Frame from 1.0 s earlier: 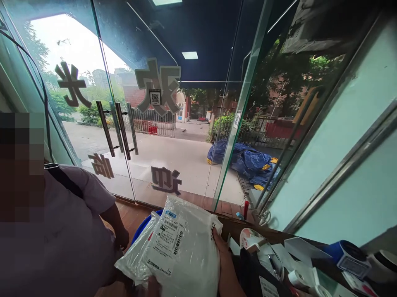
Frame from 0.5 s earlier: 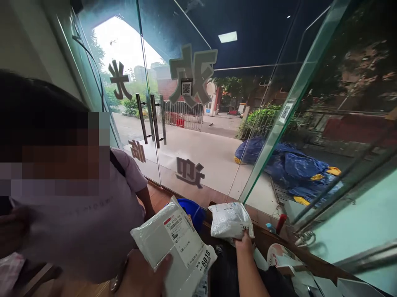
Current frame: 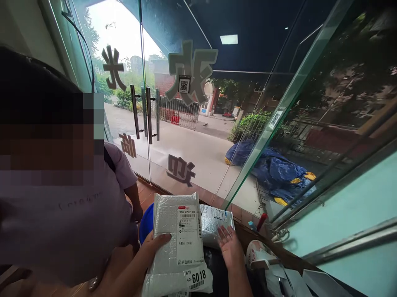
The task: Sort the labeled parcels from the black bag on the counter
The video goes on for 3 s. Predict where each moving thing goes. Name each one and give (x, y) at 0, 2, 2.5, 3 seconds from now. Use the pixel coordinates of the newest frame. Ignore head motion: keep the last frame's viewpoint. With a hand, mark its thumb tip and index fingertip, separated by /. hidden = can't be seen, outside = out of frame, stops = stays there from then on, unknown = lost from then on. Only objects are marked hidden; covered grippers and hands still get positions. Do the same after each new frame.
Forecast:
white bubble mailer: (177, 243) (220, 225) stops
small labeled cardboard box: hidden hidden (162, 278) (181, 237)

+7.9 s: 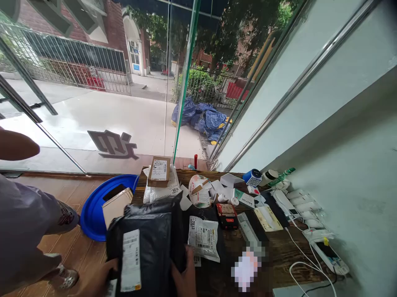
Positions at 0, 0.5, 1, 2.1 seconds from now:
large black parcel: (148, 246) (146, 258) (143, 281) (143, 281)
small white labeled pouch: (203, 238) (203, 234) (199, 243) (147, 242)
right hand: (171, 257)/(180, 243) (205, 238)/(216, 236) (212, 229)/(211, 236) (203, 233)/(207, 231)

